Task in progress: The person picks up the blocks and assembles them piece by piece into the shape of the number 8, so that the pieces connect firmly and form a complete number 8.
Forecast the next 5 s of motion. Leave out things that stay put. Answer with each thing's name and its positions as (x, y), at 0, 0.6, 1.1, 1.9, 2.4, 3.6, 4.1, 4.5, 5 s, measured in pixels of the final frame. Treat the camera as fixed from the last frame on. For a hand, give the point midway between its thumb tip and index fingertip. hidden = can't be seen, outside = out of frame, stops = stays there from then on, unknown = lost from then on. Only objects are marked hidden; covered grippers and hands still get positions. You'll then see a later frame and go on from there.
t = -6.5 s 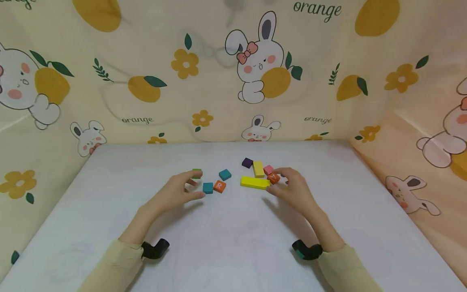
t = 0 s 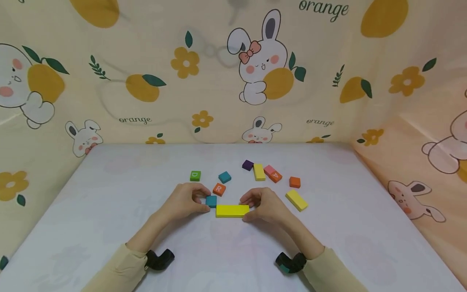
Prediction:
green block with letter D: (196, 175) (196, 175) (196, 175) (196, 175) (196, 175) (195, 175) (195, 176) (199, 190) (209, 215)
left hand: (215, 203) (215, 202) (215, 202) (214, 202) (198, 183) (199, 175) (200, 176) (204, 191) (214, 216)

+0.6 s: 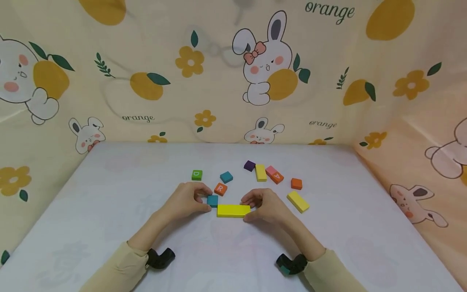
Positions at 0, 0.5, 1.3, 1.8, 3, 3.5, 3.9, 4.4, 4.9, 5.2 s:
green block with letter D: (197, 174) (197, 174) (197, 174) (197, 174) (197, 175) (197, 175) (201, 189) (211, 215) (213, 221) (214, 223)
left hand: (217, 201) (217, 201) (216, 202) (200, 182) (201, 174) (202, 175) (206, 191) (216, 216) (219, 222) (219, 223)

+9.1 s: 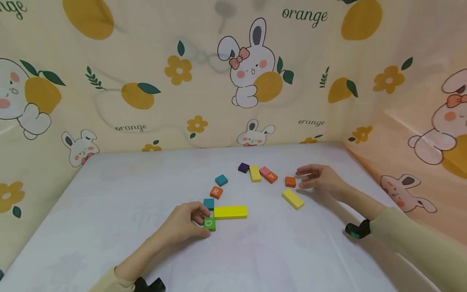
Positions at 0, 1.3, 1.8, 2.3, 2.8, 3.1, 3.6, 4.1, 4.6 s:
plain orange square block: (290, 182) (287, 175) (256, 195) (252, 200) (253, 199) (251, 196) (251, 200) stops
right hand: (302, 178) (293, 177) (263, 195) (259, 199) stops

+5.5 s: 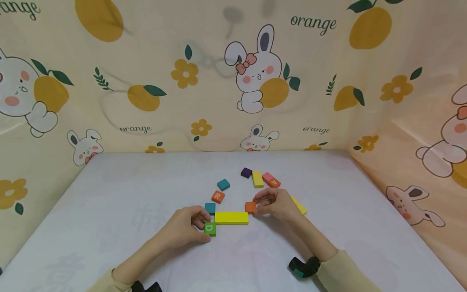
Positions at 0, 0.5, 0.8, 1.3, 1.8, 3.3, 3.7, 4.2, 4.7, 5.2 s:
orange block with letter R: (218, 196) (218, 196) (218, 196) (218, 196) (218, 196) (218, 196) (219, 197) (228, 188) (254, 216) (255, 232)
right hand: (259, 203) (261, 201) (263, 198) (241, 191) (228, 190) (224, 196) (225, 195) (235, 188) (259, 214) (260, 229)

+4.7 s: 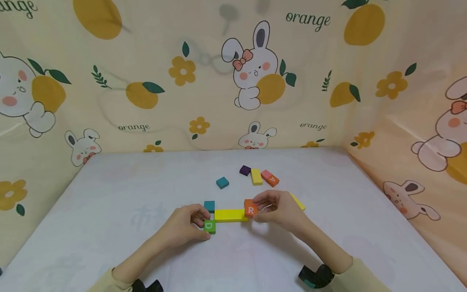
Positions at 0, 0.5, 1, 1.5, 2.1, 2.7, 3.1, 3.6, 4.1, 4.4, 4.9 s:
orange block with letter R: (251, 211) (252, 227) (256, 220) (256, 221) (255, 223) (254, 222) (253, 221) (253, 219) (255, 224) stops
right hand: (256, 209) (258, 224) (260, 219) (260, 219) (259, 220) (258, 219) (258, 218) (258, 217) (259, 221) unknown

